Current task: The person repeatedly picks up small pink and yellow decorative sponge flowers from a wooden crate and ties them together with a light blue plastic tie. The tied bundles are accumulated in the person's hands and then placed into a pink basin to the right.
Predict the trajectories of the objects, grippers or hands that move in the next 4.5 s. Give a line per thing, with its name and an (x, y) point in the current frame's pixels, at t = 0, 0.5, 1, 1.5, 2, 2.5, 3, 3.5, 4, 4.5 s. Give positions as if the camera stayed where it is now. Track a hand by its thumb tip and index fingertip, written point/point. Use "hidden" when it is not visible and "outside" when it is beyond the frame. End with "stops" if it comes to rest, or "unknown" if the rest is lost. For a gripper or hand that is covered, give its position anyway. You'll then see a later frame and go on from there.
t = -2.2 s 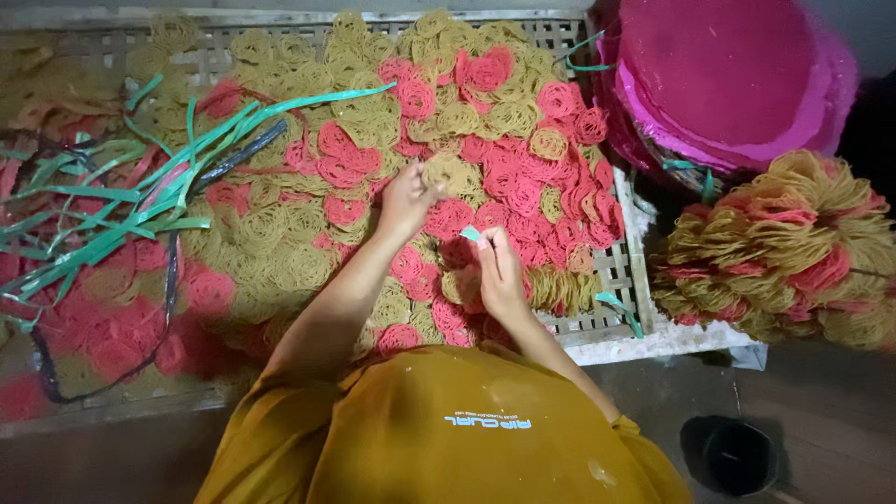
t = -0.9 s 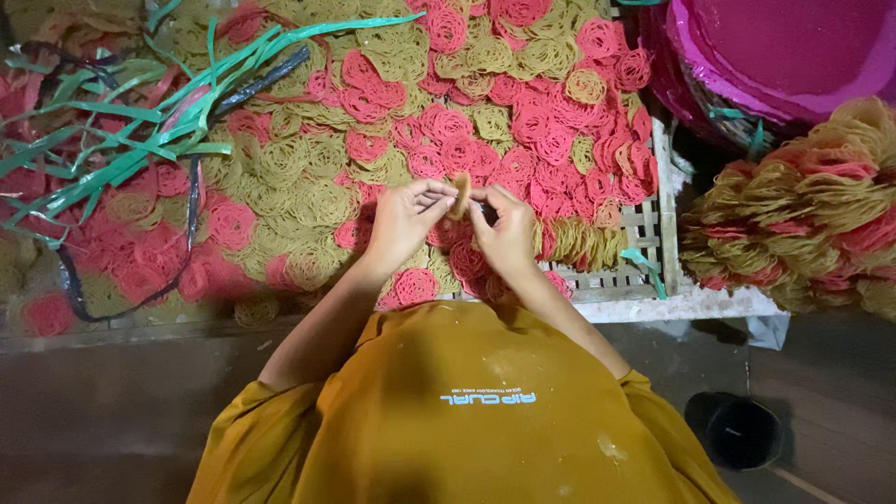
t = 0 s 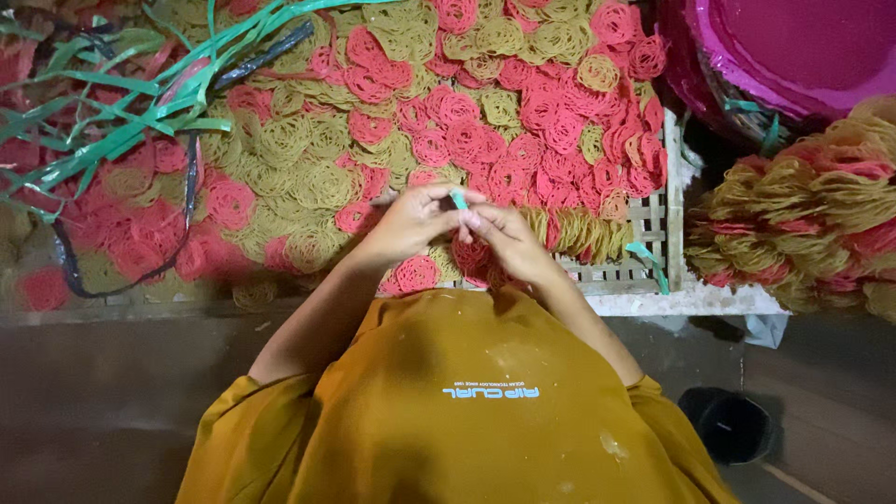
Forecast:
light blue-green plastic tie: (459, 202) (409, 196) (417, 181) (433, 169) (436, 174) (471, 190) (468, 188) (442, 178) (438, 169) (453, 181)
yellow sponge flower: hidden hidden hidden (403, 153) (429, 167) (451, 173) (474, 209) hidden hidden hidden
yellow sponge flower: hidden hidden hidden hidden hidden hidden hidden (297, 119) (433, 168) (452, 172)
left hand: (468, 216)/(483, 202) (408, 192)/(412, 188) (272, 122)/(238, 76) (380, 149)/(396, 143) (415, 178)/(417, 168) (428, 184)/(437, 172) (447, 186)/(455, 177) (278, 133)/(288, 124) (416, 169)/(428, 152) (437, 174)/(447, 159)
right hand: (471, 218)/(464, 234) (419, 199)/(419, 190) (421, 184)/(425, 184) (437, 169)/(441, 167) (437, 176)/(441, 172) (458, 183)/(457, 171) (479, 182)/(470, 188) (456, 184)/(451, 178) (447, 178)/(451, 171) (466, 180)/(468, 169)

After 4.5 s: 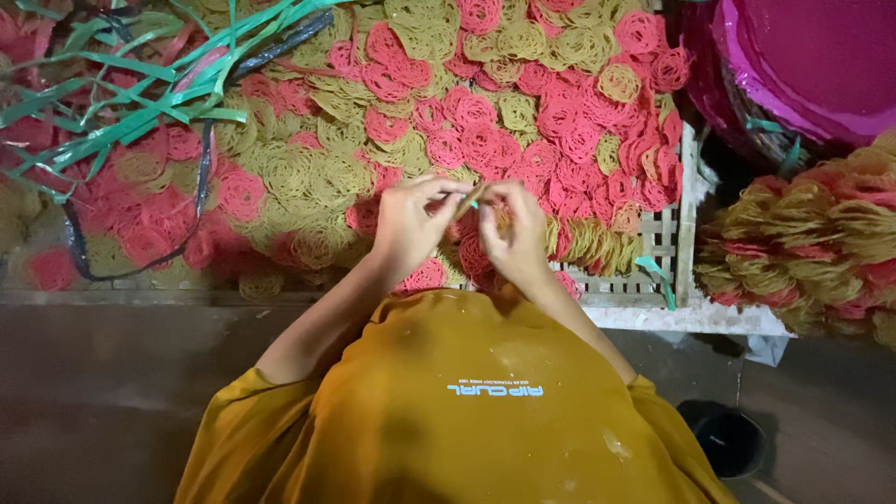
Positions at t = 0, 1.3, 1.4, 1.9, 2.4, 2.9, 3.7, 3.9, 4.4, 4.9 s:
light blue-green plastic tie: (473, 204) (456, 185) (458, 189) (463, 191) (492, 189) (454, 182) (480, 195) (485, 190) (503, 203) (470, 192)
yellow sponge flower: hidden (441, 179) (449, 182) (470, 193) (491, 223) hidden hidden hidden hidden hidden
yellow sponge flower: hidden hidden hidden hidden hidden (380, 139) (462, 175) (485, 184) (489, 226) (488, 227)
left hand: (459, 197)/(469, 183) (431, 177)/(442, 158) (442, 181)/(454, 159) (459, 191)/(470, 178) (451, 173)/(457, 148) (358, 127)/(356, 116) (447, 182)/(458, 171) (459, 188)/(478, 177) (492, 207)/(500, 192) (351, 157)/(365, 145)
right hand: (486, 204)/(489, 193) (464, 193)/(470, 195) (464, 194)/(470, 194) (489, 197)/(491, 188) (497, 204)/(487, 205) (468, 196)/(466, 189) (468, 180)/(476, 171) (488, 191)/(507, 159) (497, 208)/(489, 199) (485, 202)/(482, 195)

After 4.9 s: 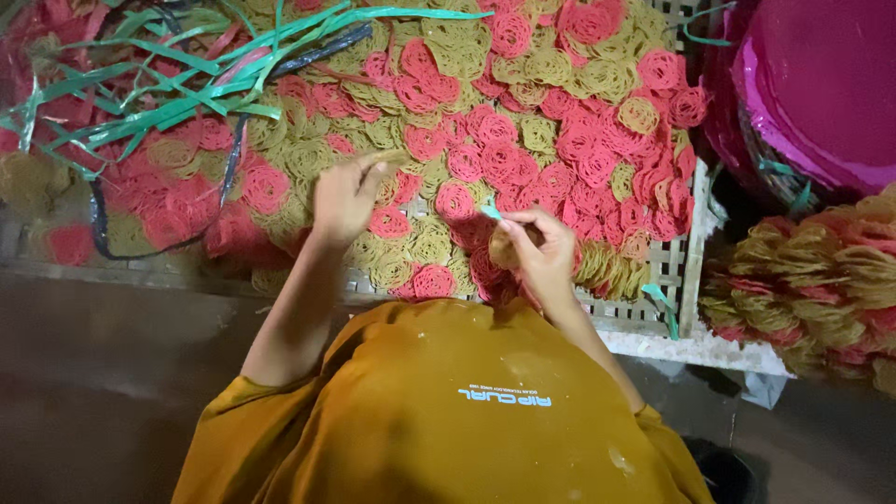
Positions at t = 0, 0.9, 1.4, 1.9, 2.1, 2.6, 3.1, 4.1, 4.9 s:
light blue-green plastic tie: (491, 213) (503, 212) (497, 209) (501, 216) (492, 222) (504, 203) (473, 207) (487, 223) (523, 195)
yellow sponge flower: (384, 162) (489, 207) (488, 207) (491, 215) (510, 236) (505, 235) hidden hidden hidden
yellow sponge flower: hidden hidden hidden hidden hidden hidden (449, 193) (481, 218) (502, 233)
left hand: (380, 170)/(394, 159) (470, 211)/(487, 197) (473, 219)/(488, 195) (476, 214)/(487, 207) (484, 219)/(498, 215) (390, 200)/(397, 163) (436, 193)/(445, 181) (472, 221)/(478, 216) (458, 215)/(462, 174)
right hand: (505, 224)/(503, 217) (498, 214)/(505, 209) (500, 215)/(502, 209) (500, 216)/(503, 206) (537, 211)/(535, 183) (517, 215)/(513, 212) (485, 218)/(487, 215) (489, 224)/(495, 200) (525, 215)/(521, 210)

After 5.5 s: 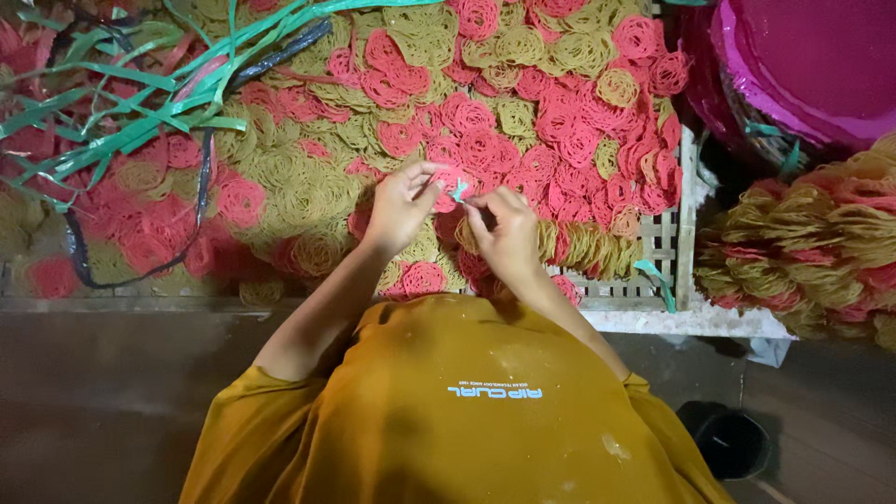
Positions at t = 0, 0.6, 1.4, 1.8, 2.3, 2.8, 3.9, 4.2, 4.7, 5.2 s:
light blue-green plastic tie: (459, 192) (474, 215) (501, 195) (479, 175) (473, 176) (472, 194) (464, 222) (436, 209) (414, 234) (441, 203)
pink sponge flower: (449, 188) (472, 204) (479, 226) hidden hidden hidden hidden hidden hidden hidden
pink sponge flower: (444, 151) (444, 151) (444, 151) (461, 151) (469, 170) (473, 187) hidden hidden hidden hidden
left hand: (441, 185)/(448, 170) (458, 207)/(471, 201) (420, 161)/(454, 137) (441, 149)/(448, 137) (451, 173)/(453, 160) (457, 196)/(463, 183) (463, 258)/(474, 225) (432, 258)/(446, 221) (317, 142)/(319, 115) (322, 69)/(317, 62)
right hand: (470, 207)/(473, 204) (473, 219)/(480, 215) (499, 211)/(493, 205) (491, 194)/(493, 193) (478, 191)/(486, 193) (475, 197)/(484, 199) (464, 240)/(465, 236) (431, 232)/(429, 225) (431, 241)/(425, 238) (451, 212)/(448, 207)

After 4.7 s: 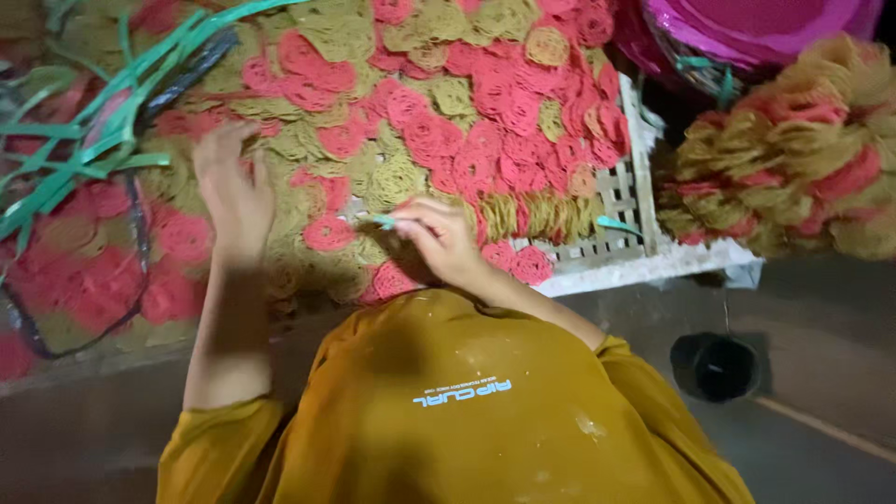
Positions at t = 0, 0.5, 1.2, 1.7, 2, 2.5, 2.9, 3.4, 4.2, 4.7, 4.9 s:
light blue-green plastic tie: (382, 221) (404, 184) (347, 251) (319, 279) (347, 258) (348, 234) (402, 187) (386, 186) (356, 202) (381, 201) (394, 203)
yellow sponge flower: hidden hidden (339, 245) (333, 259) (342, 248) (368, 243) (397, 232) (397, 229) hidden hidden hidden
left hand: (261, 145)/(257, 117) (249, 67)/(241, 60) (330, 265)/(322, 257) (310, 277)/(316, 250) (326, 264)/(332, 245) (337, 233)/(343, 225) (359, 227)/(347, 194) (347, 184)/(344, 162) (354, 213)/(352, 187) (346, 205)/(351, 184) (346, 204)/(351, 183)
right hand: (401, 225)/(394, 223) (415, 192)/(411, 187) (352, 252)/(358, 253) (334, 273)/(331, 269) (353, 252)/(360, 250) (396, 222)/(367, 217) (404, 194)/(398, 190) (398, 189)/(397, 184) (369, 208)/(371, 204) (386, 201)/(385, 197) (390, 200)/(389, 197)

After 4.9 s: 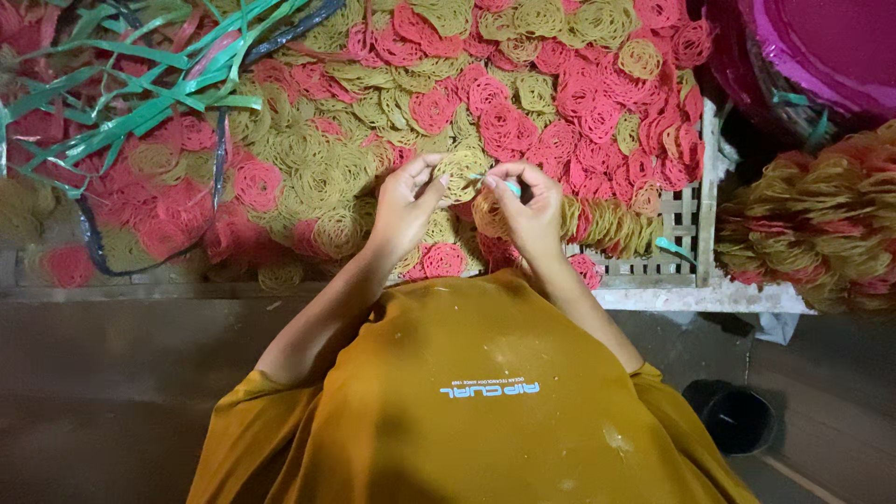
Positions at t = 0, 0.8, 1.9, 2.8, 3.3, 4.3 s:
light blue-green plastic tie: (493, 183) (449, 196) (473, 176) (465, 178) (474, 180) (479, 166)
left hand: (446, 177)/(452, 157) (439, 181)/(459, 184) (472, 171)/(474, 163) (455, 180)/(468, 181) (466, 187)/(475, 187) (473, 169)/(478, 167)
right hand: (490, 180)/(489, 177) (455, 194)/(447, 189) (479, 162)/(475, 154) (476, 185)/(479, 175) (479, 185)/(486, 178) (484, 177)/(480, 174)

